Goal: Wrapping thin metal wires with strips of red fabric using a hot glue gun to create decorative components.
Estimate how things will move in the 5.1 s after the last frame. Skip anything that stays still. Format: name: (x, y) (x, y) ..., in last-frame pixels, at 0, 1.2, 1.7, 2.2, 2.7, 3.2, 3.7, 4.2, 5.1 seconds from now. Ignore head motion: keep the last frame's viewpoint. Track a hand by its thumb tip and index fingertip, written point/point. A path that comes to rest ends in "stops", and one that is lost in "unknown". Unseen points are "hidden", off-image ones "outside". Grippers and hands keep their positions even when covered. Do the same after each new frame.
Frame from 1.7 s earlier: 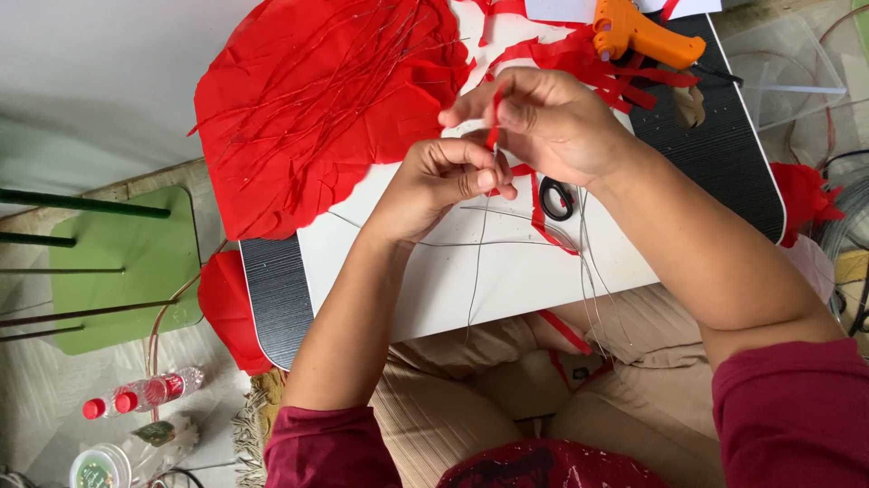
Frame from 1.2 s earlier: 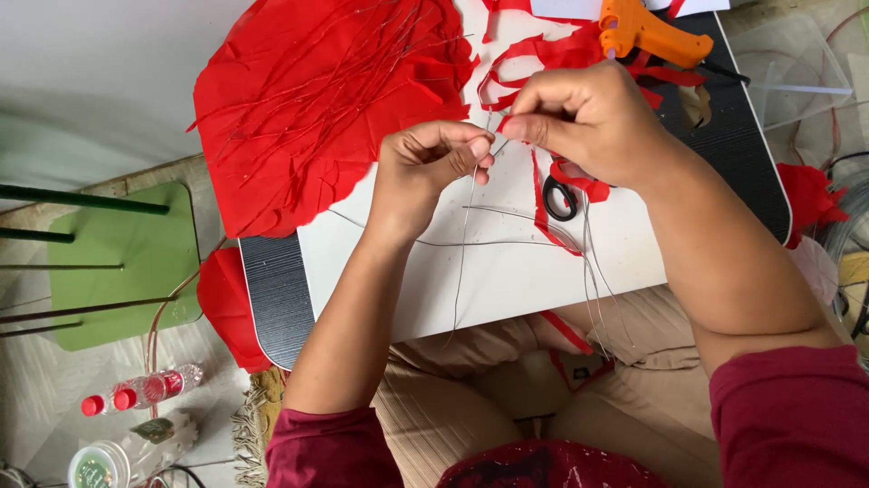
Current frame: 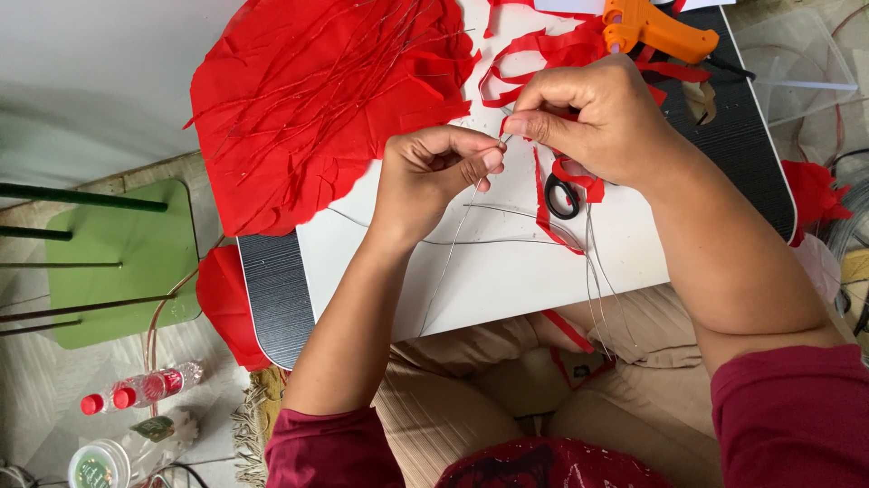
thin metal wire: (463, 220) (463, 219) (475, 221) (515, 226) (495, 224) (495, 222) (525, 215) (454, 192) (588, 145)
long red fabric strip: (559, 165) (544, 164) (561, 170) (558, 153) (546, 158) (553, 172) (439, 84) (367, 97) (442, 90)
left hand: (497, 159)/(499, 151) (507, 172)/(509, 169) (512, 172)/(518, 170) (511, 158)/(515, 151) (482, 138)/(474, 116) (485, 134)/(480, 124) (431, 101)/(429, 90) (264, 92)/(277, 90) (485, 139)/(480, 132)
right hand: (503, 125)/(519, 132) (518, 121)/(525, 137) (511, 148)/(519, 153) (503, 123)/(508, 133) (481, 122)/(489, 124) (476, 115)/(483, 118) (482, 135)/(468, 128) (482, 198)/(459, 215) (497, 119)/(501, 122)

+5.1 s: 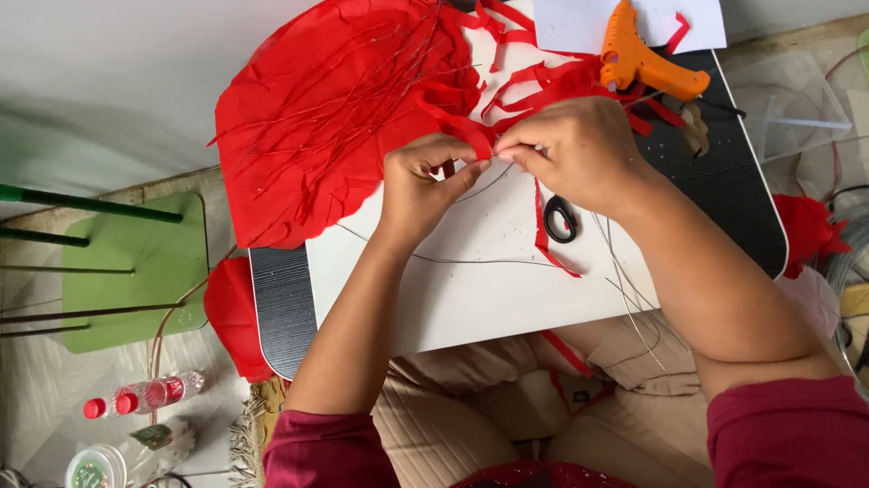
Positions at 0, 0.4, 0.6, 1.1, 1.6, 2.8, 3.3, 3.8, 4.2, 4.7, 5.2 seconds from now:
thin metal wire: (584, 174) (601, 105) (597, 106) (596, 100) (592, 119) (593, 89) (557, 98) (574, 76) (511, 128) (446, 58) (432, 35)
long red fabric strip: (448, 119) (446, 119) (448, 121) (449, 122) (446, 123) (487, 247) (488, 243) (490, 245) (492, 249) (473, 239) (465, 211)
orange hot glue gun: (641, 62) (641, 62) (641, 62) (641, 62) (641, 62) (641, 62) (641, 62) (641, 62) (641, 62) (634, 57) outside
left hand: (487, 166)/(482, 158) (484, 182)/(479, 181) (487, 182)/(483, 181) (471, 184)/(475, 180) (473, 166)/(477, 156) (473, 151)/(478, 157) (477, 161)/(482, 168) (479, 159)/(485, 155) (483, 164)/(487, 161) (413, 130)/(418, 132) (410, 117)/(412, 115)
right hand: (499, 147)/(503, 150) (528, 141)/(511, 170) (500, 138)/(494, 172) (521, 125)/(503, 160) (472, 174)/(471, 109) (487, 140)/(486, 131) (483, 148)/(482, 145) (506, 122)/(505, 120) (495, 133)/(495, 134) (644, 92)/(655, 31) outside

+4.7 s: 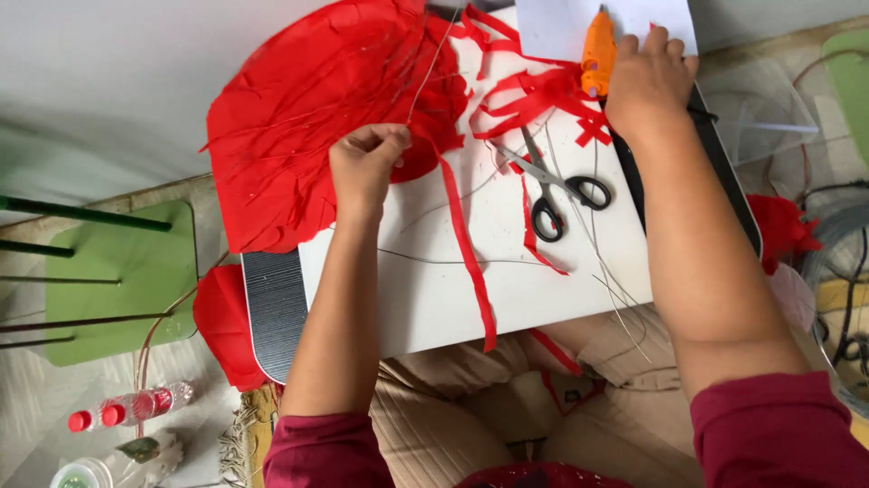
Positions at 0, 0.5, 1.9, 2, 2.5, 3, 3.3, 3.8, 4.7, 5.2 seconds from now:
thin metal wire: (434, 61) (421, 39) (435, 46) (435, 46) (439, 46) (440, 48) (440, 47) (442, 48) (441, 52) (440, 83)
long red fabric strip: (463, 237) (455, 209) (452, 211) (452, 211) (452, 211) (452, 213) (452, 212) (452, 211) (453, 213) (454, 219)
orange hot glue gun: (614, 62) outside (516, 98) (517, 98) (523, 96) (524, 98) (528, 96) (526, 101) (532, 88) (603, 44)
left hand: (404, 130)/(408, 133) (401, 117)/(403, 116) (417, 116)/(417, 117) (417, 117)/(417, 118) (417, 119)/(417, 118) (418, 119)/(418, 119) (419, 120)/(418, 120) (420, 121)/(419, 120) (418, 124)/(421, 124) (411, 132)/(413, 134)
right hand: (624, 95)/(632, 38) (630, 7)/outside (491, 125)/(502, 99) (492, 127)/(504, 99) (501, 121)/(513, 90) (494, 128)/(510, 96) (503, 124)/(521, 91) (498, 131)/(515, 98) (506, 116)/(522, 74) (597, 80)/(622, 38)

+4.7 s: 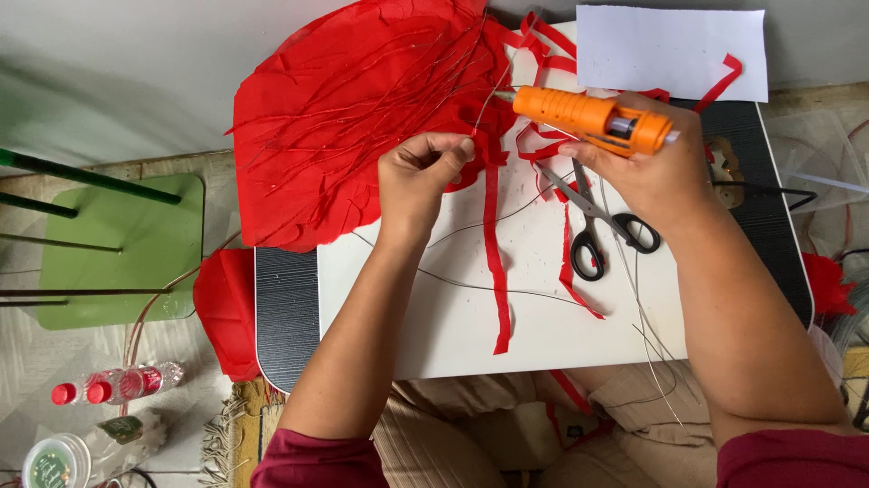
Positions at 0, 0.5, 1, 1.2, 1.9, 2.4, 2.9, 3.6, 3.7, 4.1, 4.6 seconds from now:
thin metal wire: (505, 70) (501, 105) (517, 133) (553, 154) (620, 183) (624, 178) (645, 179) (646, 172) (642, 162) (653, 178) (644, 177)
long red fabric strip: (492, 244) (493, 253) (497, 259) (502, 259) (499, 260) (501, 260) (503, 261) (506, 263) stops
orange hot glue gun: (597, 121) (671, 79) (686, 114) stops
left hand: (468, 144)/(471, 144) (460, 152)/(462, 156) (470, 159)/(471, 164) (484, 164)/(486, 169) (492, 172)/(492, 163) (494, 163)/(496, 150) (496, 171)/(495, 165) (511, 185)/(515, 184) (508, 186)/(512, 181) (526, 181)/(529, 176) (516, 192)/(521, 181)
right hand: (564, 147)/(590, 106) (660, 117)/(694, 76) (862, 88)/outside (613, 153)/(620, 93) (558, 170)/(552, 170) (561, 174)/(546, 175) (572, 163)/(553, 159) (596, 163)/(554, 157) (597, 159)/(557, 160) (563, 177)/(549, 181) (576, 155)/(548, 167)

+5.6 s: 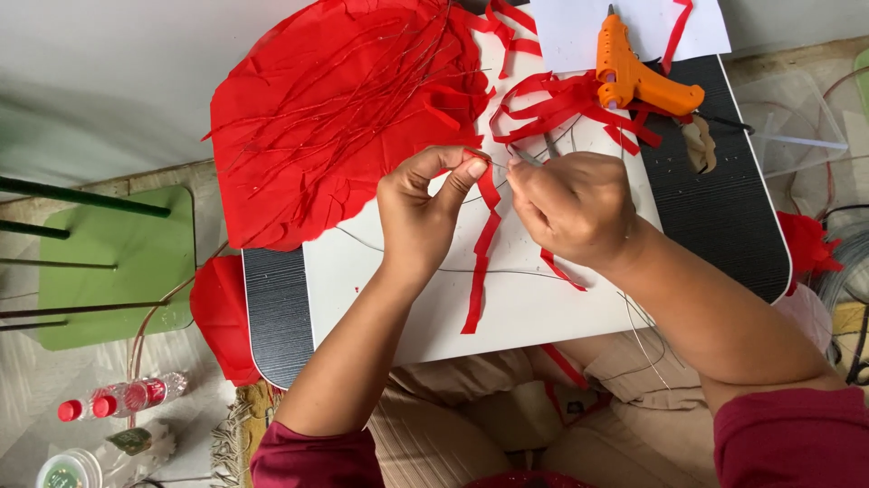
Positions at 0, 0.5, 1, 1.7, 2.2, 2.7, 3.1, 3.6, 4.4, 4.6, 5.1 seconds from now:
thin metal wire: (591, 183) (592, 184) (601, 175) (595, 163) (599, 154) (551, 109) (559, 112) (589, 127) (596, 135) (601, 134) (573, 121)
long red fabric strip: (483, 244) (482, 243) (478, 243) (475, 244) (482, 247) (479, 248) (525, 213) (542, 222) (549, 202) (549, 203) (540, 208)
left hand: (483, 162)/(483, 164) (485, 168)/(490, 169) (472, 160)/(479, 169) (487, 159)/(486, 166) (492, 169)/(496, 176) (468, 160)/(471, 169) (490, 164)/(489, 158) (489, 189)/(495, 184) (476, 183)/(487, 190) (472, 186)/(485, 192) (485, 184)/(488, 187)
right hand: (526, 162)/(521, 180) (518, 170)/(511, 200) (524, 157)/(501, 150) (520, 160)/(504, 164) (519, 163)/(507, 169) (534, 161)/(536, 160) (487, 179)/(501, 154) (505, 170)/(512, 170) (516, 186)/(515, 149) (516, 174)/(518, 165) (511, 169)/(510, 162)

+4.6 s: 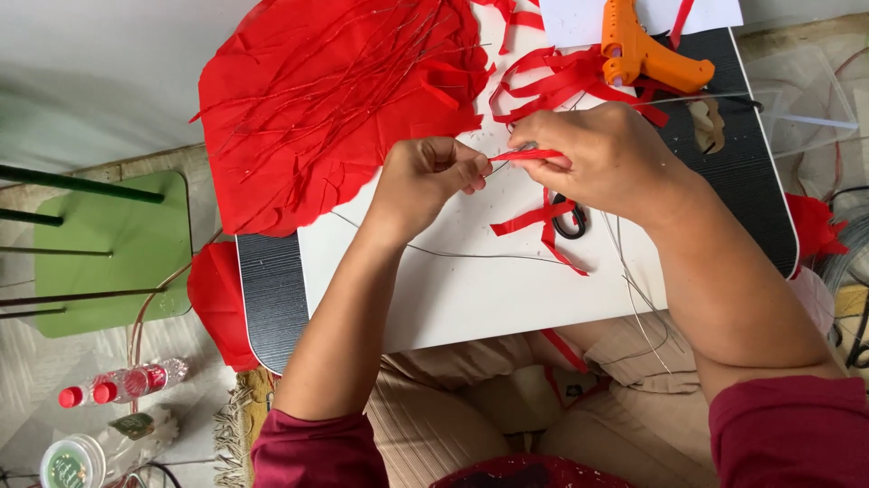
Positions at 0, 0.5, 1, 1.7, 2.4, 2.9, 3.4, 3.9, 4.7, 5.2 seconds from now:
thin metal wire: (611, 108) (581, 95) (584, 94) (587, 86) (600, 129) (597, 160) (515, 177) (483, 177) (581, 184) (553, 209)
long red fabric strip: (554, 183) (545, 189) (550, 190) (546, 188) (531, 191) (529, 194) (488, 171) (460, 209) (409, 196) (452, 211)
left hand: (474, 165)/(487, 172) (487, 163)/(490, 167) (485, 150)/(486, 161) (493, 154)/(509, 166) (513, 157)/(508, 139) (482, 142)/(483, 138) (401, 118)/(401, 124) (339, 87)/(327, 90) (397, 107)/(394, 107) (380, 142)/(368, 144)
right hand: (520, 153)/(522, 143) (514, 147)/(514, 139) (516, 135)/(520, 134) (512, 124)/(517, 139) (526, 131)/(519, 139) (521, 153)/(503, 147) (479, 206)/(512, 158) (497, 275)/(512, 212) (570, 300)/(581, 268) (436, 205)/(451, 192)

